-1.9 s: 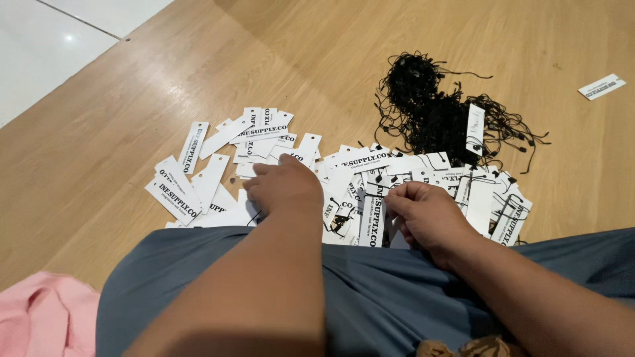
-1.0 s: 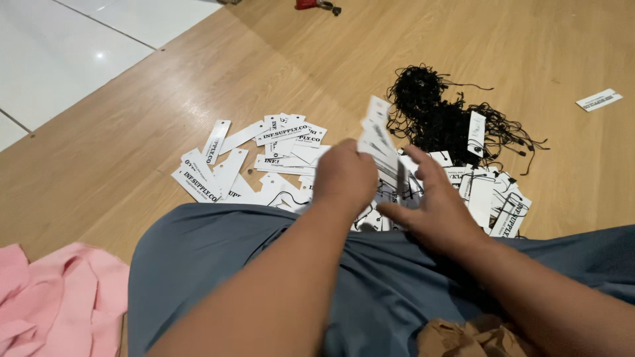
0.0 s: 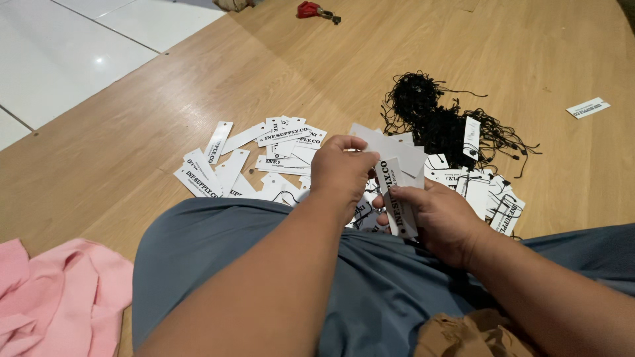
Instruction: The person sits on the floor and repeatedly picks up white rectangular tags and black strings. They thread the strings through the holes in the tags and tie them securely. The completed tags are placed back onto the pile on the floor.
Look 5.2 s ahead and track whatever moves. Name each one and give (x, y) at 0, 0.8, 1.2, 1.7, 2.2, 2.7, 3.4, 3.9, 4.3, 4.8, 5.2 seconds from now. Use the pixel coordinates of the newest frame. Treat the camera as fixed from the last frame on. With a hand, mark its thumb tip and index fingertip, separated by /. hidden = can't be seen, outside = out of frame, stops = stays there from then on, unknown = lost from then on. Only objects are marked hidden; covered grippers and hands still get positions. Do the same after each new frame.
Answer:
small stack of white tags: (400, 183) (426, 182) (409, 190) (411, 202) stops
white rectangular tag: (371, 141) (357, 148) (361, 153) (373, 191) (374, 182) (374, 182) (372, 183) (370, 187) (355, 193) (367, 193) (355, 180)
black string with clasp: hidden hidden hidden hidden hidden (388, 137) (441, 124) (454, 133) (471, 83) (391, 158) (397, 178)
left hand: (375, 157)/(364, 147) (335, 142)/(334, 142) (342, 145)/(338, 146) (360, 165)/(359, 163) (358, 160)/(362, 160) (362, 158)/(365, 155) (360, 161)/(363, 157) (359, 162)/(363, 157) (359, 161)/(367, 157) (383, 143)/(397, 172) (369, 144)/(355, 140)
right hand: (391, 190)/(386, 187) (419, 193)/(424, 182) (423, 185)/(441, 177) (400, 167)/(400, 162) (392, 142)/(389, 122) (397, 130)/(393, 126) (446, 127)/(441, 117) (457, 140)/(460, 126) (479, 87)/(499, 69) (397, 153)/(406, 145) (413, 176)/(411, 166)

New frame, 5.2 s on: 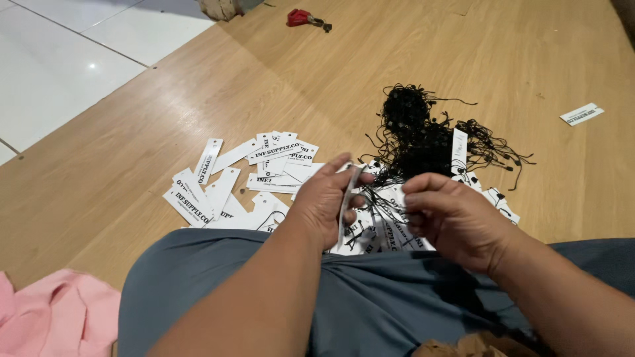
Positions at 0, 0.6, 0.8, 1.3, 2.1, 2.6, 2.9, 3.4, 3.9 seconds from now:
white rectangular tag: (346, 203) (338, 188) (329, 179) (396, 235) (391, 232) (389, 243) (388, 243) (381, 239) (383, 219)
black string with clasp: (389, 203) (441, 206) (460, 202) (407, 204) (411, 200) (416, 216) (426, 214) (472, 204) (403, 212)
left hand: (359, 169)/(346, 160) (341, 170)/(338, 160) (323, 168)/(320, 154) (412, 220)/(406, 192) (403, 210)/(398, 221) (425, 229)/(419, 196) (416, 231)/(411, 231) (413, 218)/(383, 221) (410, 194)/(394, 209)
right hand: (405, 201)/(403, 190) (464, 203)/(468, 194) (481, 197)/(484, 189) (413, 201)/(415, 181) (421, 193)/(425, 180) (427, 223)/(420, 217) (448, 201)/(439, 195) (498, 197)/(479, 190) (405, 210)/(399, 212)

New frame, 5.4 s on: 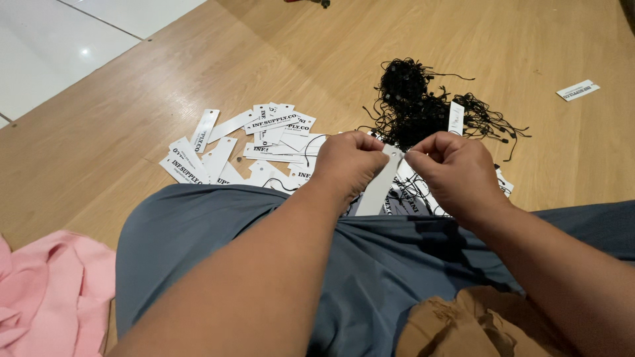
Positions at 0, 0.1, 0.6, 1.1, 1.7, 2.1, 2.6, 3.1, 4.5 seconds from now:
white rectangular tag: (378, 184) (377, 185) (385, 183) (383, 192) (388, 193) (348, 182) (345, 187) (357, 186) (368, 187)
black string with clasp: (405, 161) (402, 164) (398, 164) (388, 159) (400, 165) (383, 160) (383, 162) (377, 164) (392, 158)
left hand: (379, 165)/(385, 152) (378, 166)/(382, 153) (394, 162)/(394, 159) (386, 164)/(390, 153) (414, 186)/(406, 177) (345, 150)/(346, 161) (335, 174)/(335, 168) (363, 153)/(359, 149) (393, 147)/(384, 158)
right hand: (412, 157)/(410, 158) (410, 159)/(408, 158) (405, 170)/(403, 169) (393, 157)/(390, 155) (403, 151)/(401, 155) (409, 136)/(407, 146) (424, 142)/(429, 154) (391, 179)/(379, 167) (396, 162)/(394, 164)

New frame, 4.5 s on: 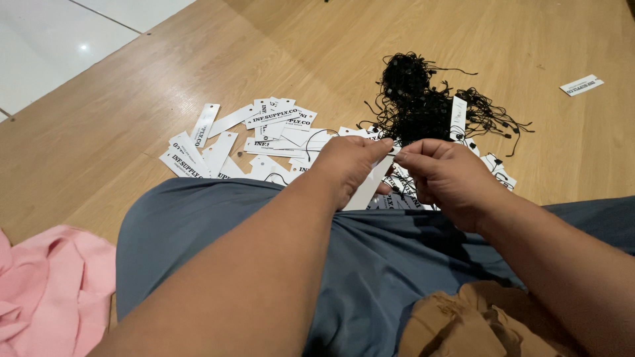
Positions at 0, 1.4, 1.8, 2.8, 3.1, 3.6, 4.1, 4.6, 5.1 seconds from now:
white rectangular tag: (370, 182) (370, 191) (377, 179) (372, 170) (382, 171) (359, 145) hidden hidden hidden
black string with clasp: (395, 154) (389, 161) (393, 152) (390, 150) (400, 150) (371, 155) hidden hidden hidden
left hand: (396, 142)/(386, 153) (398, 144)/(399, 170) (382, 132)/(381, 154) (371, 134)/(378, 143) (392, 140)/(396, 147) (368, 159)/(368, 169) (334, 174)/(310, 147) (335, 173)/(333, 177) (338, 178)/(341, 184)
right hand: (399, 157)/(397, 159) (393, 165)/(390, 166) (399, 159)/(395, 157) (402, 156)/(399, 162) (399, 158)/(400, 166) (399, 171)/(399, 174) (401, 183)/(400, 179) (421, 182)/(417, 175) (414, 187)/(410, 181)

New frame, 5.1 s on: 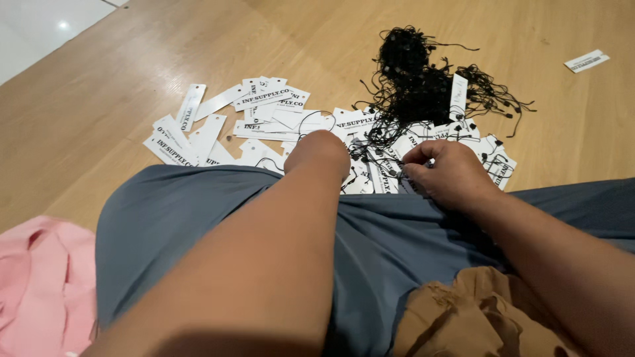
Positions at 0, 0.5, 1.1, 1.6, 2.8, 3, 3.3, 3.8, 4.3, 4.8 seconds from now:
white rectangular tag: hidden hidden hidden hidden hidden hidden hidden hidden (365, 174) (376, 167)
black string with clasp: hidden hidden hidden hidden hidden hidden (426, 150) (402, 171) (377, 178) (393, 163)
left hand: (331, 162)/(334, 167) (329, 158)/(330, 166) (384, 126)/(386, 126) (334, 118)/(334, 125) (357, 169)/(360, 168) (350, 168)/(350, 165) (391, 196)/(393, 165) (370, 162)/(367, 152) (359, 156)/(351, 159) (359, 149)/(359, 149)
right hand: (410, 170)/(406, 164) (409, 171)/(405, 164) (385, 148)/(381, 130) (424, 158)/(418, 147) (406, 173)/(406, 168) (418, 166)/(417, 165) (439, 116)/(442, 117) (405, 167)/(406, 167) (379, 181)/(377, 181) (401, 163)/(399, 162)

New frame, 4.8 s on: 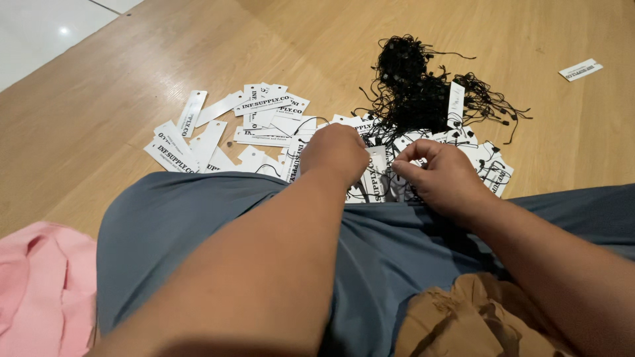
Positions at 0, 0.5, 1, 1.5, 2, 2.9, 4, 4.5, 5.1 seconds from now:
white rectangular tag: (375, 174) (390, 158) (393, 165) (394, 163) (409, 164) (398, 167) (373, 172) (382, 170) (423, 166)
black string with clasp: (392, 171) (400, 150) (402, 142) (403, 143) (393, 143) (394, 137) (405, 139) (403, 145) (408, 149)
left hand: (358, 156)/(359, 157) (373, 131)/(379, 133) (388, 133)/(393, 133) (394, 125)/(397, 125) (389, 131)/(399, 116) (389, 143)/(389, 132) (382, 142)/(397, 132) (399, 138)/(395, 140) (394, 149)/(392, 155)
right hand: (400, 170)/(398, 169) (405, 142)/(404, 143) (406, 138)/(405, 139) (406, 131)/(406, 133) (407, 134)/(405, 137) (404, 134)/(400, 139) (412, 121)/(414, 125) (401, 134)/(405, 139) (422, 150)/(425, 147)

